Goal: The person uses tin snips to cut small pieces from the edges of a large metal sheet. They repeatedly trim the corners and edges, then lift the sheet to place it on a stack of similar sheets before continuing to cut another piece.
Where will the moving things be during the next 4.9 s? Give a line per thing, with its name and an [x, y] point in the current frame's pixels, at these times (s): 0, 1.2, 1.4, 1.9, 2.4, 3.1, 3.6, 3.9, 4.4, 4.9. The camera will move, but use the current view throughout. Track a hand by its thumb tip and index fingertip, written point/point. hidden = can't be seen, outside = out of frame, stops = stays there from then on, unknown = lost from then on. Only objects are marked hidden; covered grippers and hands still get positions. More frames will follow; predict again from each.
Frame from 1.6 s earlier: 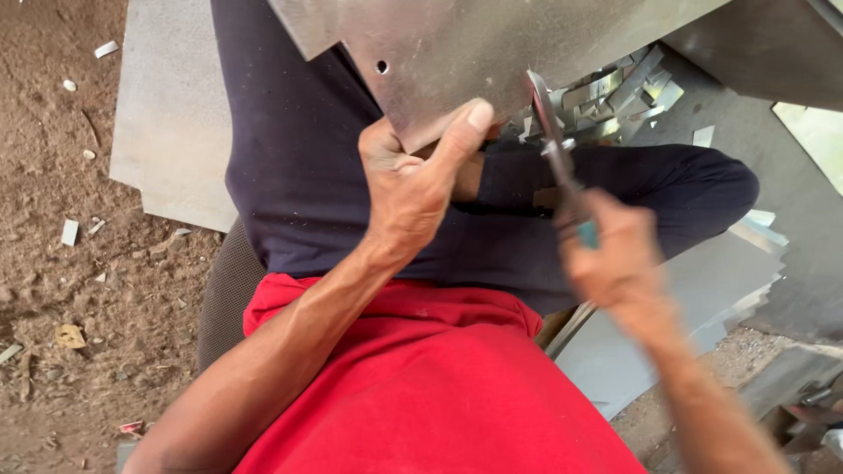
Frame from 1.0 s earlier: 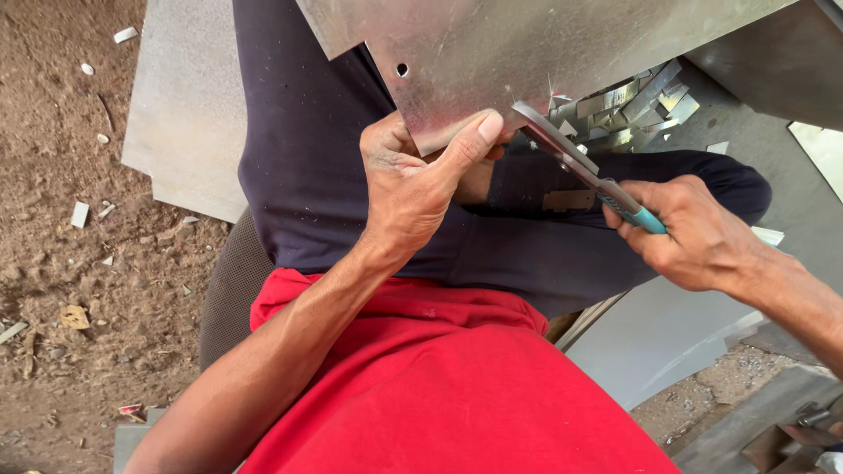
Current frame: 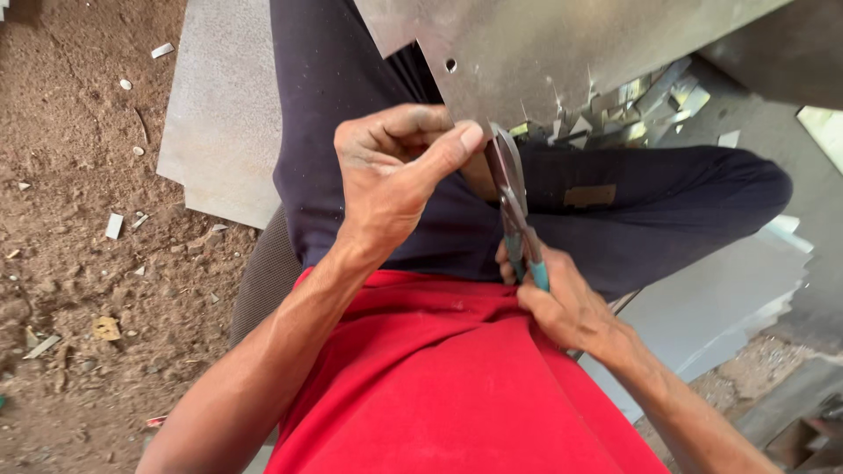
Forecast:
tin snips with teal handles: [515, 211] [507, 295] stops
large metal sheet with notched corners: [553, 50] outside outside hidden hidden hidden hidden hidden hidden hidden
large shiny metal sheet: [827, 132] [827, 132] [827, 132] [827, 132] [827, 132] outside outside outside outside outside
left hand: [462, 128]/[458, 127] [495, 121]/[496, 142] [618, 123]/[613, 145] unknown
right hand: [530, 288]/[511, 258] [771, 238]/[763, 212] outside outside outside [839, 147]/[803, 147] outside outside [642, 394]/[636, 389] [544, 386]/[532, 375]

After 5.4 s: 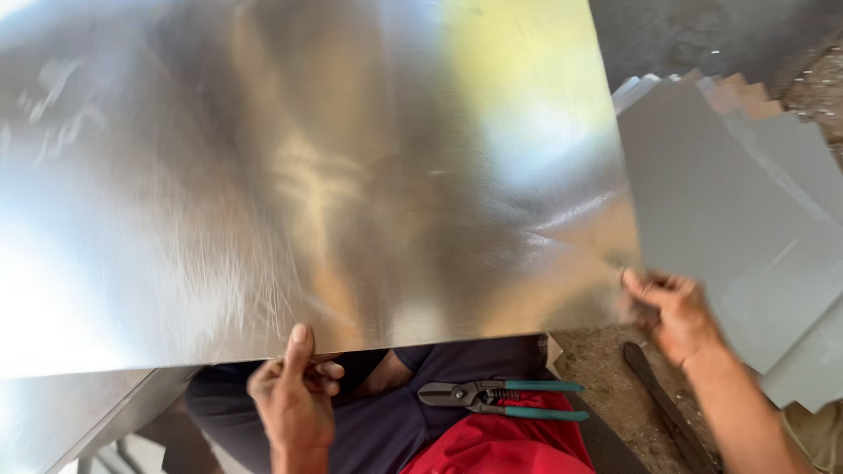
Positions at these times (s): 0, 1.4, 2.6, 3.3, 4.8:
tin snips with teal handles: [485, 396] [485, 396] [485, 396] [485, 396] [406, 338]
large shiny metal sheet: [329, 171] [334, 196] [340, 185] [317, 224] [196, 449]
small brown metal template: hidden [518, 178] hidden hidden [504, 229]
left hand: [298, 330]/[313, 354] [415, 237]/[441, 181] [416, 234]/[439, 179] [466, 271]/[484, 223] [331, 415]/[320, 395]
right hand: [627, 284]/[624, 286] [511, 188]/[513, 178] [467, 218]/[470, 206] [527, 242]/[526, 221] [480, 334]/[473, 329]

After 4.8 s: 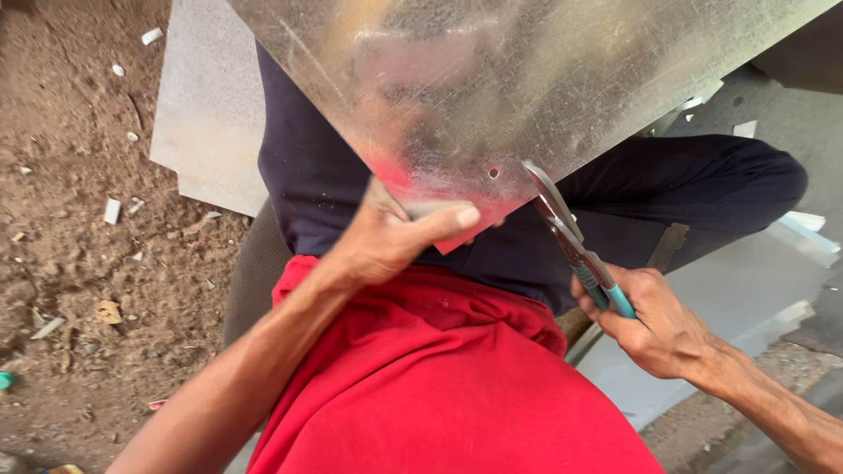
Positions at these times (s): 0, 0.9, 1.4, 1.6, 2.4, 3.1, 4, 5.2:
tin snips with teal handles: [574, 245] [633, 279] [628, 274] [642, 261] [688, 257] [702, 354] [713, 290] [589, 222]
large shiny metal sheet: [501, 79] [661, 110] [629, 100] [620, 92] [616, 47] [671, 56] [757, 92] [581, 67]
left hand: [464, 204]/[454, 156] [698, 231]/[692, 219] [677, 229]/[670, 219] [662, 226]/[657, 216] [642, 200]/[658, 215] [666, 245]/[670, 215] [747, 253]/[741, 231] [540, 182]/[525, 110]
right hand: [595, 318]/[577, 295] [583, 354]/[571, 293] [588, 321]/[572, 295] [595, 305]/[577, 289] [637, 315]/[637, 304] [636, 371]/[624, 353] [645, 336]/[638, 313] [627, 297]/[580, 234]

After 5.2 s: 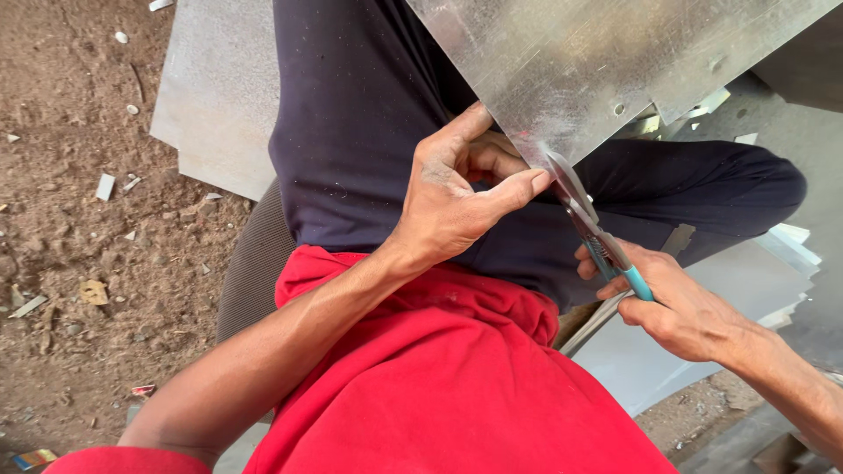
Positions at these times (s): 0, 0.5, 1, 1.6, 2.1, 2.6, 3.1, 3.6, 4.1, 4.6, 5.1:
tin snips with teal handles: [590, 226] [589, 227] [595, 261] [626, 282] [637, 278] [616, 315] [639, 278] [675, 293] [682, 270] [663, 286] [652, 284]
large shiny metal sheet: [593, 59] [589, 50] [603, 48] [678, 73] [680, 100] [685, 90] [645, 78] [679, 95] [678, 94] [678, 100] [669, 92]
left hand: [542, 178]/[532, 103] [533, 185]/[523, 106] [525, 177]/[519, 149] [713, 230]/[711, 217] [718, 240]/[714, 217] [713, 238]/[717, 206] [701, 207]/[678, 196] [722, 221]/[714, 201] [732, 215]/[720, 198] [729, 217]/[720, 203] [724, 226]/[714, 209]
right hand: [625, 305]/[580, 239] [610, 288]/[604, 276] [615, 314]/[610, 306] [570, 343]/[567, 306] [586, 337]/[579, 313] [591, 363]/[574, 346] [625, 355]/[610, 326] [630, 354]/[617, 319] [636, 320]/[631, 302] [658, 361]/[640, 337] [601, 353]/[594, 306]

